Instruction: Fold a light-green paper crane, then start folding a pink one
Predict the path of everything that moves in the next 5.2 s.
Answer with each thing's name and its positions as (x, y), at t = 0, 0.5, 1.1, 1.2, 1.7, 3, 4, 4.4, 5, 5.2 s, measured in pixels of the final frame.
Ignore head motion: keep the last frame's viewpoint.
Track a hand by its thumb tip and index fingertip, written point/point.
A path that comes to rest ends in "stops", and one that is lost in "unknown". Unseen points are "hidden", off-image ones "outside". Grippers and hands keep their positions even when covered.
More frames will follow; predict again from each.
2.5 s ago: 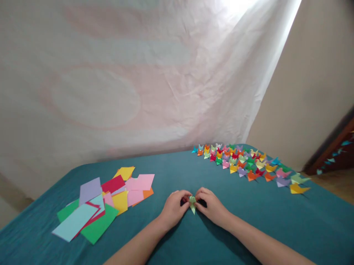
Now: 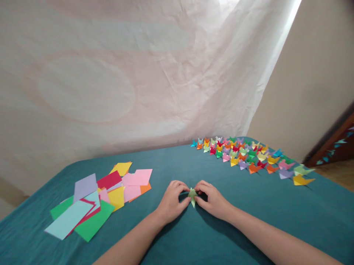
left hand: (190, 198)/(192, 194) (192, 195)/(193, 196) (189, 192)/(190, 194) (189, 191)/(189, 193) (188, 190)/(188, 192) (187, 190)/(188, 192) (189, 192)/(188, 196) (188, 190)/(187, 195) (187, 190)/(186, 195) (189, 193)/(187, 194)
right hand: (197, 198)/(195, 197) (195, 196)/(194, 199) (190, 193)/(192, 199) (190, 193)/(191, 198) (190, 193)/(191, 199) (191, 191)/(196, 198) stops

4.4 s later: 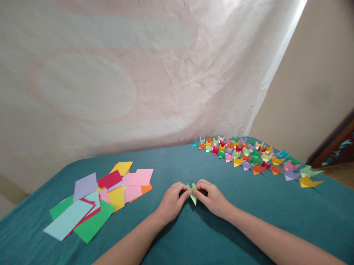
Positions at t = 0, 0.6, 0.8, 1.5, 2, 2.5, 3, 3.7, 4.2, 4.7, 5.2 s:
right hand: (194, 191)/(198, 197) (195, 189)/(196, 195) (194, 190)/(195, 195) (193, 192)/(192, 195) (194, 190)/(195, 194) (193, 190)/(195, 194) (192, 192)/(192, 193) (193, 190)/(192, 193) (194, 192)/(194, 197) (195, 189)/(195, 192) (195, 190)/(198, 194)

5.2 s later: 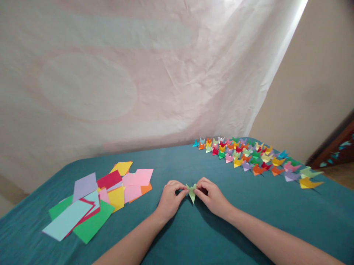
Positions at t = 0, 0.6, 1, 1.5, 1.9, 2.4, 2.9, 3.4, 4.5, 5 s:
light-green paper crane: (192, 193) (192, 193) (192, 193) (191, 192) (190, 189) (189, 190) (189, 188) (187, 186) stops
left hand: (189, 191)/(189, 193) (189, 196)/(191, 194) (189, 196)/(190, 190) (186, 194)/(190, 188) (183, 195)/(187, 183) (189, 194)/(188, 195) (190, 193)/(187, 196) (188, 190)/(186, 193) (188, 191)/(188, 195) (187, 188)/(190, 190)
right hand: (195, 190)/(198, 195) (194, 196)/(193, 195) (192, 201)/(189, 190) (193, 201)/(191, 188) (193, 188)/(193, 190) (191, 188)/(192, 193) (192, 188)/(193, 194) (190, 191)/(192, 194) (192, 192)/(198, 196) (192, 188)/(198, 194)

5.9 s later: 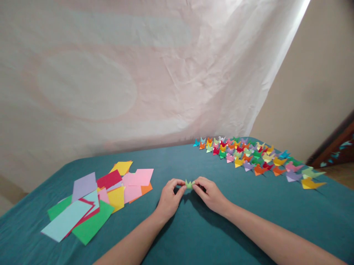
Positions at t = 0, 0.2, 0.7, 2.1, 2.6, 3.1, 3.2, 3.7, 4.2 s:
left hand: (186, 187)/(187, 186) (186, 188)/(187, 189) (186, 191)/(188, 191) (186, 194)/(188, 185) (193, 185)/(194, 185) (193, 186)/(193, 187) (192, 186)/(193, 188) (193, 188)/(195, 185) (194, 190)/(196, 181)
right hand: (194, 186)/(192, 190) (194, 187)/(192, 186) (191, 194)/(190, 192) (195, 192)/(189, 186) (197, 185)/(193, 179) (196, 189)/(192, 178) (195, 190)/(191, 178) (194, 193)/(191, 176) (197, 191)/(194, 173)

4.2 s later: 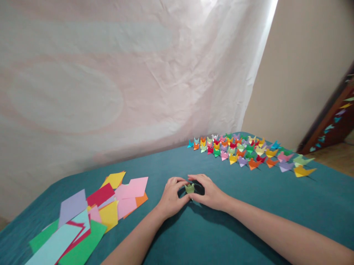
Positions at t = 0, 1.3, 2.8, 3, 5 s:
right hand: (194, 195)/(189, 177) (194, 191)/(189, 185) (194, 190)/(190, 187) (194, 190)/(189, 186) (192, 195)/(187, 188)

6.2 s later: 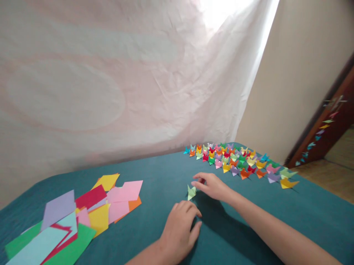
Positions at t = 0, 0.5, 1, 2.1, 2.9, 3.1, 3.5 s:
light-green paper crane: (191, 193) (191, 193) (191, 193) (241, 173) (256, 176) stops
left hand: (200, 226)/(203, 220) (197, 221)/(199, 217) (194, 212)/(199, 210) stops
right hand: (195, 183)/(193, 178) (198, 189)/(179, 182) (212, 183)/(204, 175) (241, 173)/(241, 175) (256, 176)/(257, 180) (256, 177)/(258, 181) (257, 177)/(258, 178)

